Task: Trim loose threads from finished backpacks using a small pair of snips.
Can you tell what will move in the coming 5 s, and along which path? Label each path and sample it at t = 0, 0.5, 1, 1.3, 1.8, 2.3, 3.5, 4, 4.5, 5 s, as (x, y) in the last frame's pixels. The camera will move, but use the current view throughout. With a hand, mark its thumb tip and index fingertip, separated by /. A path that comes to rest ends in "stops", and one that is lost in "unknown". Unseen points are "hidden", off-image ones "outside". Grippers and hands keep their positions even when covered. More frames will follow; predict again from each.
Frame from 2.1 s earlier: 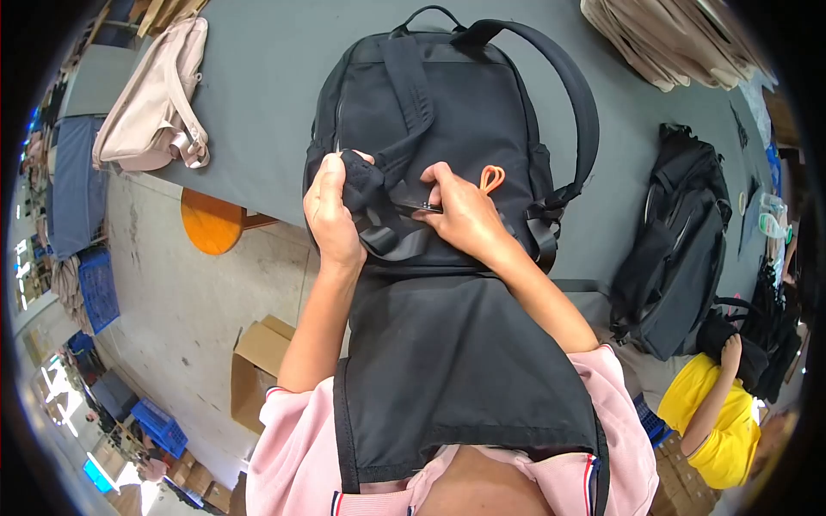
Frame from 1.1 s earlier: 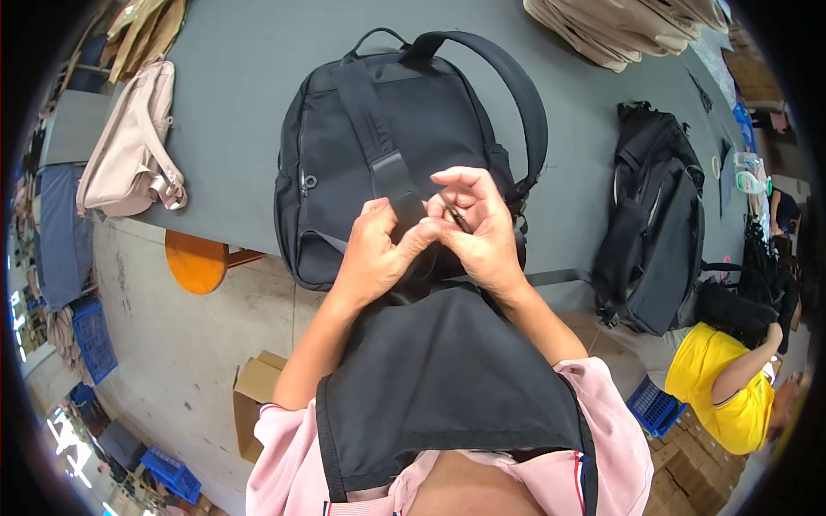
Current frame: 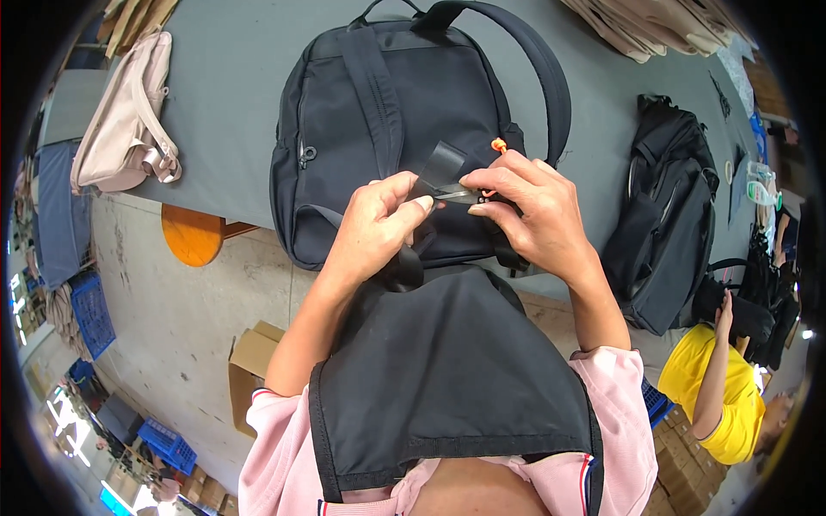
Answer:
black backpack: (391, 142) (387, 144) (388, 146) (394, 141) (366, 154) (371, 152) (390, 191) (389, 170) (371, 143) (363, 147)
thread snips with orange cord: (475, 196) (483, 197) (520, 153) (485, 204) (528, 201) (427, 222) (397, 323) (415, 308) (401, 291) (418, 314)
left hand: (424, 201)/(432, 210) (428, 206)/(437, 212) (420, 197)/(440, 181) (401, 198)/(430, 171) (398, 163)/(392, 121) (300, 220)/(313, 197) (404, 259)/(377, 251) (406, 248)/(389, 240) (362, 245)/(368, 225) (351, 247)/(344, 242)
right hand: (482, 205)/(477, 183) (493, 207)/(481, 180) (495, 181)/(497, 158) (466, 214)/(476, 193) (494, 206)/(507, 183) (442, 222)/(417, 198) (392, 298)/(420, 291) (412, 297)/(418, 281) (379, 255)/(401, 259) (388, 276)/(409, 268)

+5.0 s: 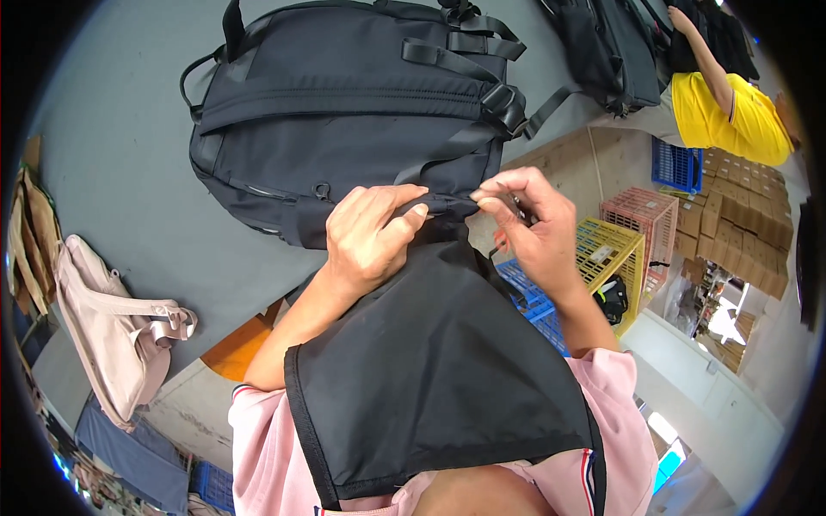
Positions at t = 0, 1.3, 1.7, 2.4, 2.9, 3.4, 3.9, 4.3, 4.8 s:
thread snips with orange cord: (521, 210) (473, 184) (469, 189) (480, 193) (471, 195) (465, 194) (469, 186) (449, 172) (461, 171)
right hand: (471, 204)/(481, 182) (473, 206)/(457, 179) (475, 197)/(465, 182) (483, 206)/(471, 182) (477, 205)/(469, 185) (479, 198)/(471, 185) (482, 196)/(472, 184) (437, 194)/(438, 183) (451, 188)/(455, 178)

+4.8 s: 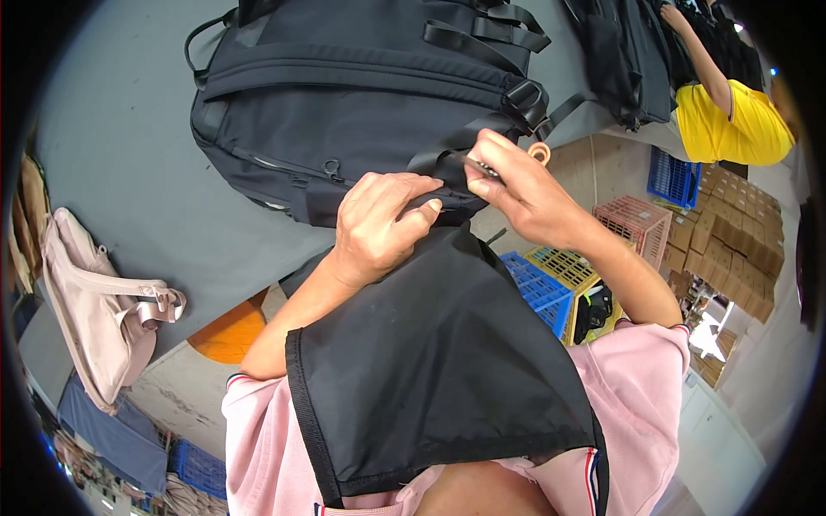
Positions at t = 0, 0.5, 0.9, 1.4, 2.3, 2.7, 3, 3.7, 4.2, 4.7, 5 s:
black backpack: (359, 99) (362, 101) (362, 98) (360, 99) (360, 94) (364, 94) (366, 96) (384, 83) (382, 47) (390, 17) (359, 21)
thread snips with orange cord: (483, 169) (497, 190) (494, 190) (486, 193) (506, 186) (497, 182) (513, 199) (552, 102) (521, 56) outside outside
left hand: (434, 205)/(426, 207) (434, 205)/(427, 207) (435, 206)/(426, 207) (433, 206)/(426, 208) (428, 199)/(425, 195) (427, 201)/(422, 199) (418, 207)/(426, 200) (467, 185)/(472, 170) outside (490, 9)/(488, 1) outside
right hand: (471, 186)/(476, 176) (502, 202)/(497, 180) (499, 199)/(496, 179) (499, 202)/(493, 183) (501, 195)/(504, 173) (498, 192)/(497, 168) (495, 200)/(496, 173) (534, 87)/(520, 85) (498, 58)/(505, 35) outside outside

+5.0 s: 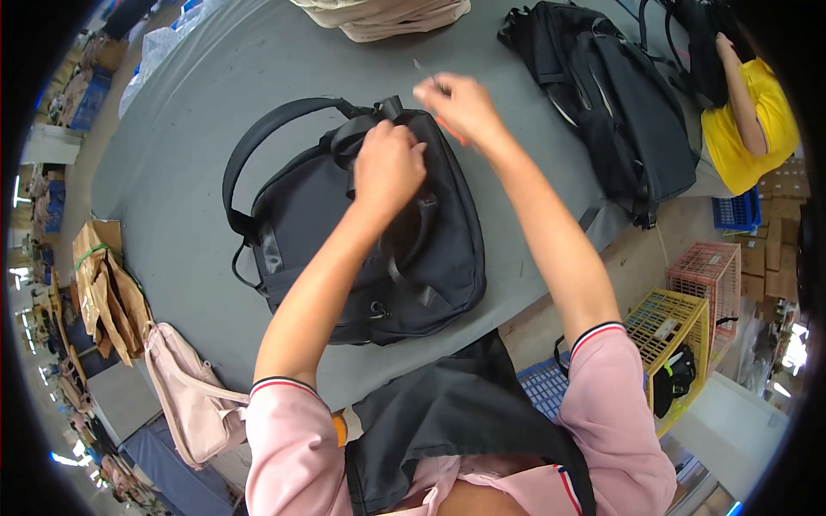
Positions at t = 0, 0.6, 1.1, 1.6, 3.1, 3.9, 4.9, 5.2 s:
black backpack: (368, 226) (361, 255) (372, 302) (369, 309) (352, 320) stops
thread snips with orange cord: (436, 84) (467, 165) (482, 240) (489, 259) (475, 295) (472, 291) (467, 280) (465, 272)
left hand: (419, 149)/(410, 150) (411, 159)/(406, 150) (429, 224)/(419, 216) (425, 250)/(399, 252) (414, 265)/(410, 281) (415, 261)/(410, 276) (411, 254)/(415, 264) (411, 253)/(415, 264)
right hand: (412, 92)/(421, 90) (426, 190)/(433, 163) (445, 283)/(443, 255) (447, 295)/(450, 272) (476, 303)/(476, 282) (474, 303)/(472, 281) (476, 284)/(468, 269) (475, 277)/(467, 265)

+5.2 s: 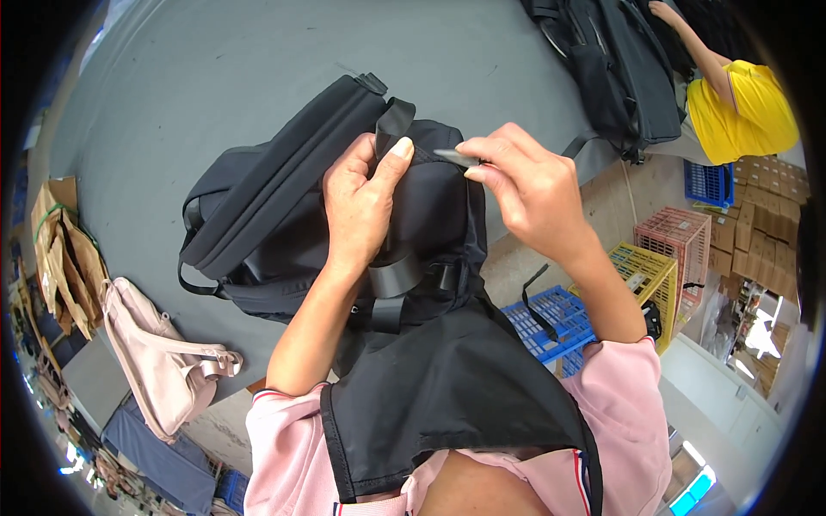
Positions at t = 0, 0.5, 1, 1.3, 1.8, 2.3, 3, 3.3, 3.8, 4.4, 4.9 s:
black backpack: (336, 219) (343, 215) (341, 224) (336, 222) (328, 166) (349, 176) (379, 158) (383, 166) (381, 172) (378, 170) (363, 178)
thread snips with orange cord: (467, 161) (492, 155) (482, 180) (474, 165) (473, 167) (494, 104) (542, 127) (548, 144) (524, 150) (521, 157) (481, 119)
left hand: (403, 142)/(405, 158) (405, 141)/(408, 152) (415, 207)/(404, 193) (390, 178)/(396, 160) (409, 105)/(419, 95) (422, 152)/(431, 143) (500, 174)/(481, 148) (497, 162)/(484, 143) (504, 177)/(490, 170) (503, 183)/(492, 162) (466, 163)/(517, 186)
right hand: (478, 169)/(471, 151) (473, 168)/(476, 139) (435, 202)/(438, 172) (435, 173)/(443, 151) (449, 166)/(454, 162) (485, 93)/(468, 83) (505, 138)/(507, 135) (529, 154)/(538, 124) (523, 156)/(524, 142) (517, 161)/(522, 145) (476, 131)/(450, 134)

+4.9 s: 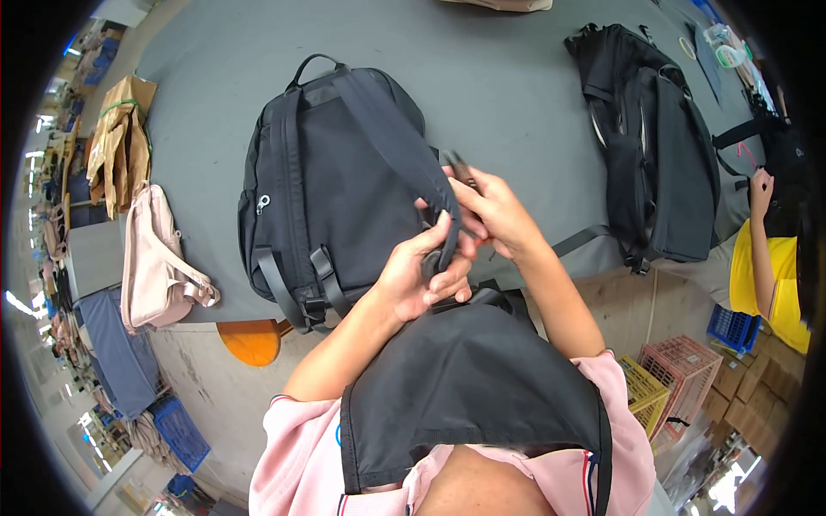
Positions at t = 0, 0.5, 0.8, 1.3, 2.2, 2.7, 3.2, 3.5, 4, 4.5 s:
black backpack: (338, 191) (351, 190) (352, 190) (349, 188) (358, 187) (365, 183) (371, 190) (362, 184) stops
thread snips with orange cord: (462, 174) (473, 163) (482, 168) (477, 207) (513, 199) (526, 258) (536, 193) (542, 213) (529, 225) (519, 229)
left hand: (433, 209)/(468, 244) (464, 248)/(455, 223) (458, 227)/(449, 202) (454, 232)/(444, 208) (456, 209)/(441, 182) (343, 164)/(346, 142) (519, 234)/(514, 220) (484, 202)/(500, 204) (474, 202)/(489, 202) (471, 207)/(483, 208)
right hand: (448, 183)/(433, 180) (452, 176)/(441, 165) (483, 179)/(477, 168) (484, 215)/(483, 196) (491, 210)/(493, 191) (510, 275)/(508, 264) (515, 200)/(520, 178) (527, 215)/(542, 196) (517, 226)/(529, 212) (514, 232)/(522, 217)

